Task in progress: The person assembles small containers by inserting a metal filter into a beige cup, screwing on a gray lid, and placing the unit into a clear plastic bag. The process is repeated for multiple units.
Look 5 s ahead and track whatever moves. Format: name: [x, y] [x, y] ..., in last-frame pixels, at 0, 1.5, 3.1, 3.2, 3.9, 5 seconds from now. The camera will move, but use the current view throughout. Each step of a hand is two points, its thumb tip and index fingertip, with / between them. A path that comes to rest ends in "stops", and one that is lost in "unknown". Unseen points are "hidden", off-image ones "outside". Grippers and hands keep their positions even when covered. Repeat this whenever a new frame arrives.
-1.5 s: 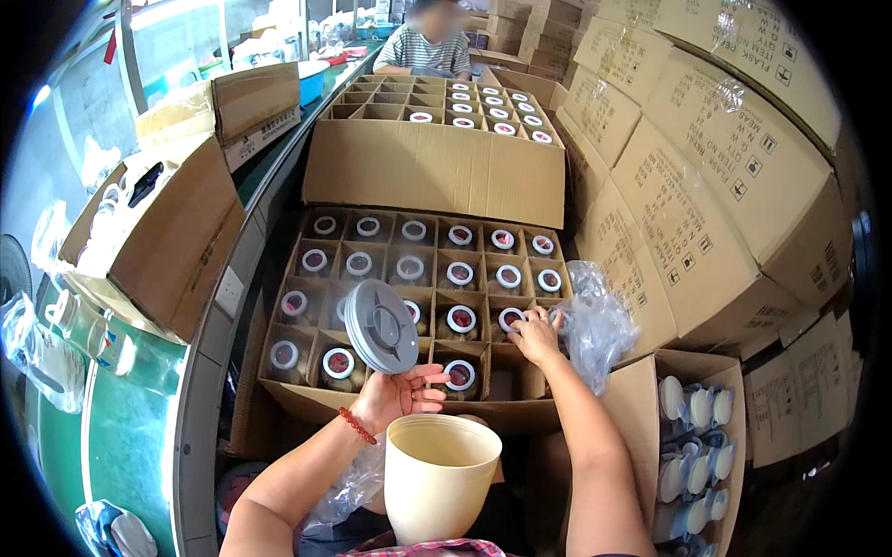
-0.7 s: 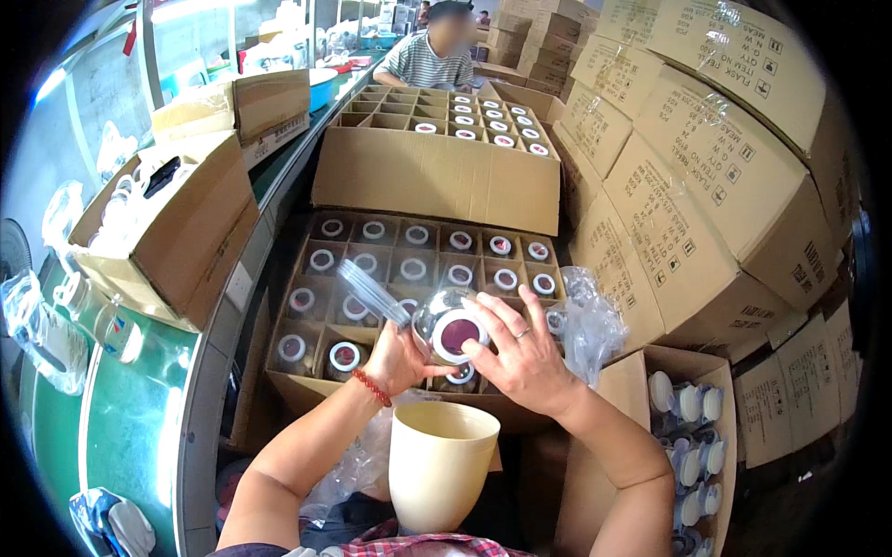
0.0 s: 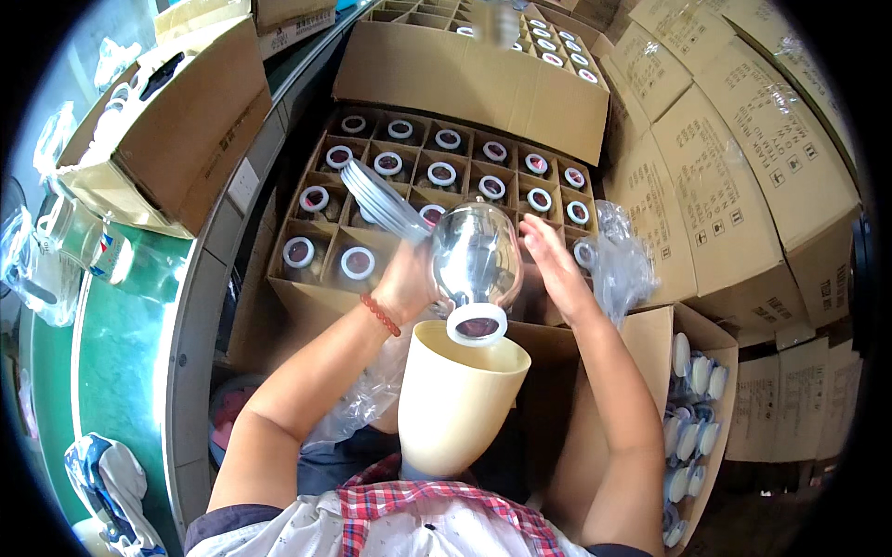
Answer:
beige cup-shaped flask shell: [457, 397] [457, 397] [457, 397] [457, 397] [447, 408] [446, 413]
gray round screw lid: [383, 201] [348, 230] [466, 306] [467, 314] [457, 340] [464, 351]
silver flask liner with white ring: [477, 265] [457, 351] [461, 349] [461, 349] hidden hidden
left hand: [421, 216]/[468, 223] [366, 258]/[393, 257] [423, 307]/[440, 292] [423, 308]/[441, 300] [417, 337]/[435, 344] [431, 350]/[445, 358]
right hand: [530, 238]/[527, 216] [489, 370]/[458, 331] [528, 305]/[494, 300] [526, 316]/[495, 313] [498, 358]/[493, 352] [512, 335]/[478, 332]

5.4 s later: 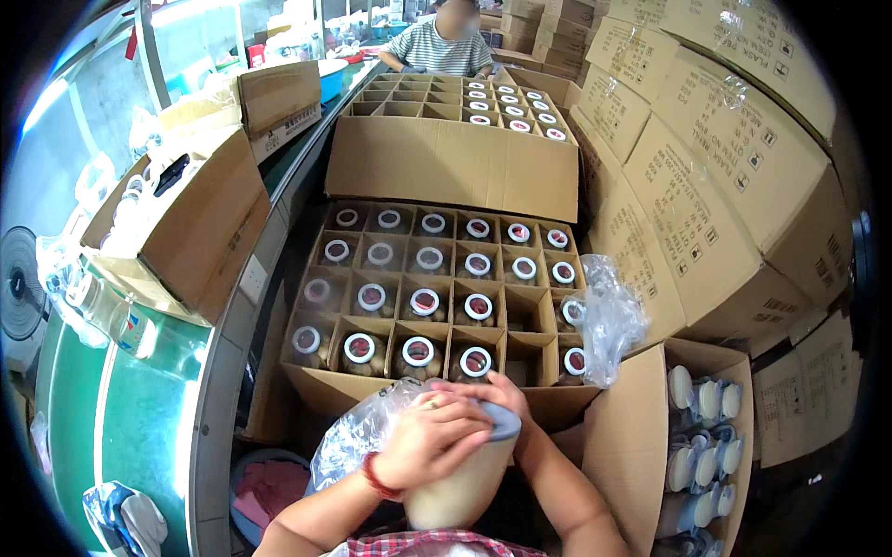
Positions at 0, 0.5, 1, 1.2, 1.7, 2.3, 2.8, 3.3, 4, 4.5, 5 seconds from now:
beige cup-shaped flask shell: [457, 480] [464, 480] [463, 484] [435, 475] [440, 473] [427, 467] [456, 470] [432, 506] [436, 519] [422, 473] [422, 473]
gray round screw lid: [481, 416] [484, 414] [480, 410] [432, 427] [446, 423] [430, 415] [473, 413] [436, 475] [469, 505] [422, 416] [422, 416]
clear plastic bag: [360, 434] [360, 434] [360, 434] [360, 434] [360, 434] [360, 434] [360, 434] [360, 434] [364, 434] [401, 339] [405, 352]
left hand: [469, 437]/[472, 431] [480, 435]/[482, 430] [495, 435]/[496, 429] [404, 427]/[418, 434] [407, 430]/[419, 437] [390, 427]/[406, 435] [456, 439]/[456, 439] [445, 461]/[440, 468] [446, 421]/[441, 410] [329, 326]/[338, 327] [378, 357]/[365, 325]
right hand: [493, 370]/[447, 398] [486, 366]/[447, 388] [481, 358]/[432, 369] [485, 403]/[465, 382] [475, 404]/[452, 376] [471, 404]/[455, 383] [467, 379]/[433, 381] [501, 474]/[483, 449] [518, 489]/[519, 470] [499, 361]/[496, 352] [444, 358]/[445, 360]

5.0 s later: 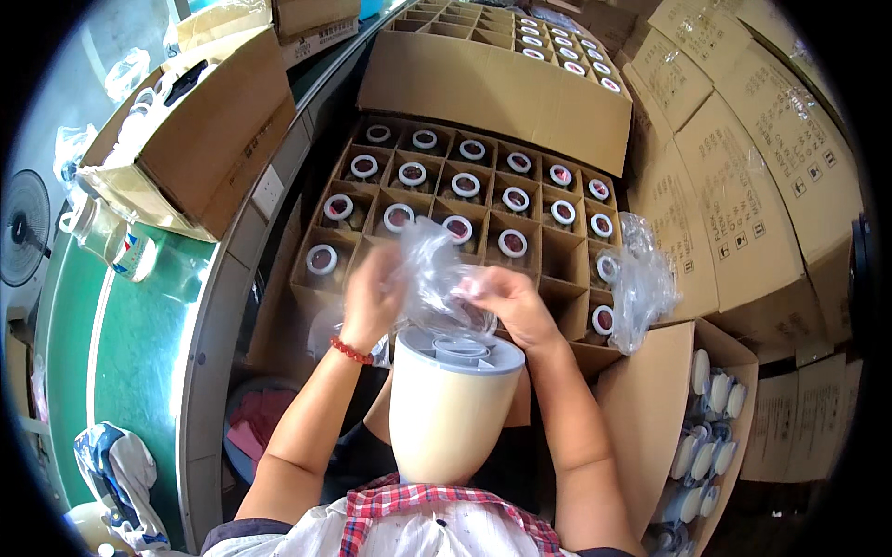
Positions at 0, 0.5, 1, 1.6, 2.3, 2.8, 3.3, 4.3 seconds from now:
beige cup-shaped flask shell: [449, 414] [449, 414] [449, 414] [455, 413] [52, 376] [66, 288] [64, 279] [60, 258]
gray round screw lid: [460, 350] [460, 350] [460, 350] [499, 378] [24, 296] [41, 265] hidden hidden
clear plastic bag: [435, 283] [417, 320] [428, 337] [448, 367] [46, 358] [63, 285] [62, 278] [61, 261]
beige cup-shaped flask shell: hidden [682, 458] [682, 458] [682, 458] hidden hidden [681, 449] [463, 450]
left hand: [404, 285]/[393, 249] [360, 394]/[362, 387] [376, 461]/[380, 455] [476, 484]/[505, 471] unknown
right hand: [480, 295]/[481, 298] [474, 365]/[473, 352] [528, 405]/[527, 401] outside unknown

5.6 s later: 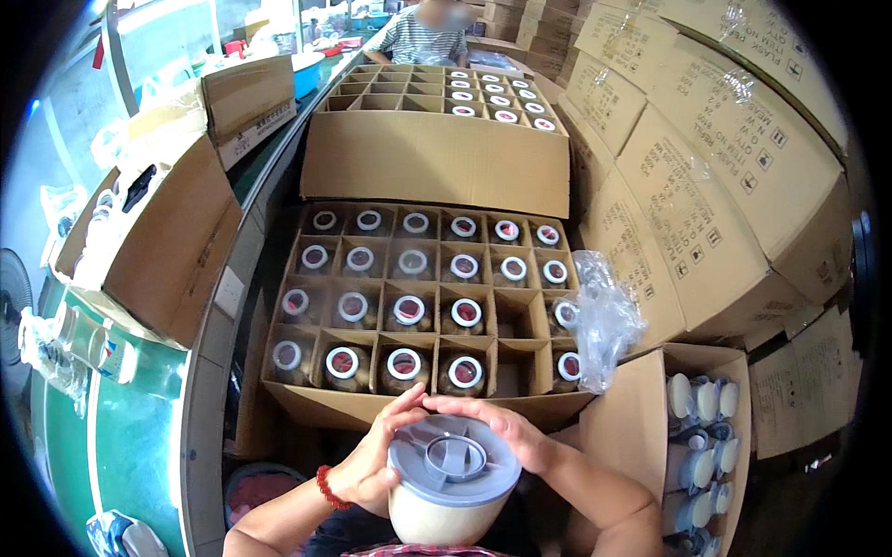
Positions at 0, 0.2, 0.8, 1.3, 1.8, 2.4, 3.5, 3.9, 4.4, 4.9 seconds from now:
beige cup-shaped flask shell: [446, 508] [456, 511] [446, 501] [445, 480] stops
gray round screw lid: [454, 458] [465, 453] [453, 455] [369, 335] [358, 338] [355, 344] [340, 331] [320, 342] [329, 356] [405, 364]
silver flask liner with white ring: [463, 376] [463, 376] [463, 376] [463, 376] [463, 376] [460, 362] [440, 387] [425, 428] [423, 446] [418, 449]
left hand: [403, 471]/[424, 411] [455, 507]/[448, 447] [409, 486]/[432, 416] [341, 355]/[341, 337] [329, 357]/[326, 343] [374, 360]/[404, 361] [399, 348]/[427, 341] [354, 364]/[386, 356] [317, 394]/[320, 373] [363, 394]/[359, 356]
right hand: [491, 416]/[437, 400] [463, 377]/[398, 384] [512, 387]/[460, 401] [412, 394]/[384, 355] [420, 358]/[422, 321] [471, 367]/[475, 353] [471, 340]/[449, 323] [448, 458]/[437, 405] [426, 460]/[445, 435] [459, 366]/[454, 333]

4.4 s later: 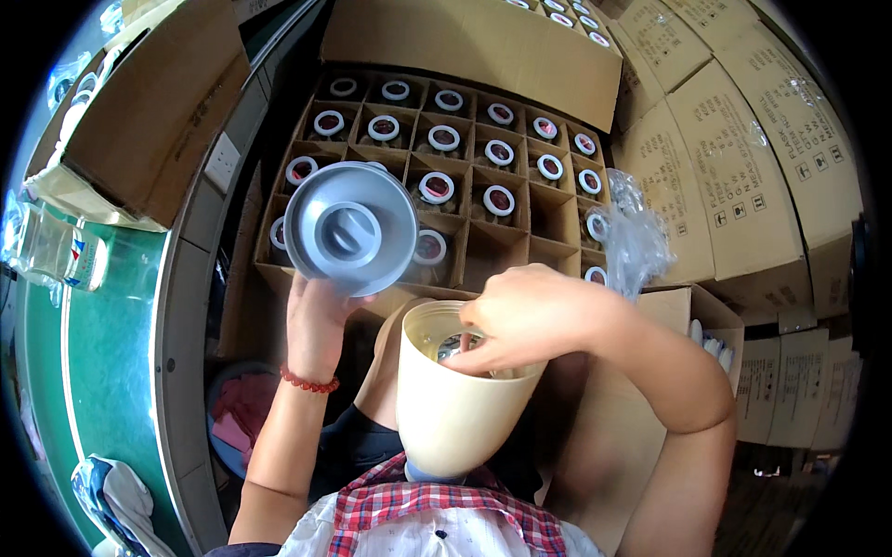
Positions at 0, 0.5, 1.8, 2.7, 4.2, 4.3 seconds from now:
beige cup-shaped flask shell: [464, 390] [464, 390] [445, 407] [463, 409] [460, 391] [456, 391]
gray round screw lid: [350, 230] [451, 245] [465, 342] [501, 357] [503, 333] [506, 337]
left hand: [330, 277]/[336, 251] [393, 279]/[393, 230] [398, 341]/[426, 344] [523, 414]/[517, 393] [506, 361]/[507, 347] [479, 362]/[484, 351]
right hand: [469, 370]/[488, 338] [538, 254]/[525, 214] [519, 365]/[499, 361] [545, 295]/[512, 342] [501, 270]/[469, 291] [502, 274]/[462, 297]

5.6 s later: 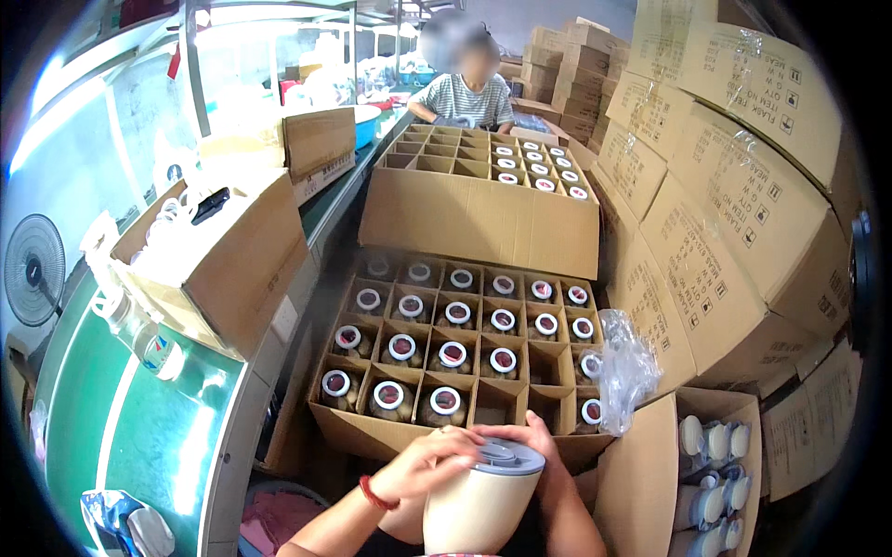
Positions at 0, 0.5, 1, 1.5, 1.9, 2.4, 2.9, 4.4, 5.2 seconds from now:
beige cup-shaped flask shell: [474, 508] [480, 509] [477, 503] [468, 510] [488, 513] [485, 497] [486, 502] [503, 538] outside
gray round screw lid: [499, 455] [496, 461] [492, 458] [480, 467] [506, 472] [492, 459] [500, 462] [547, 503] [538, 537]
left hand: [473, 464]/[483, 460] [447, 455]/[463, 464] [438, 448]/[452, 457] [423, 455]/[439, 471] [479, 493]/[486, 489] [505, 487]/[507, 477] [450, 460]/[462, 467] [466, 545]/[456, 536] [456, 553]/[443, 548]
right hand: [529, 412]/[478, 434] [530, 434]/[496, 442] [546, 436]/[502, 444] [524, 446]/[495, 449] [517, 430]/[475, 447] [496, 415]/[455, 437] [541, 434]/[504, 447] [541, 498]/[555, 502] [539, 548]/[540, 528]

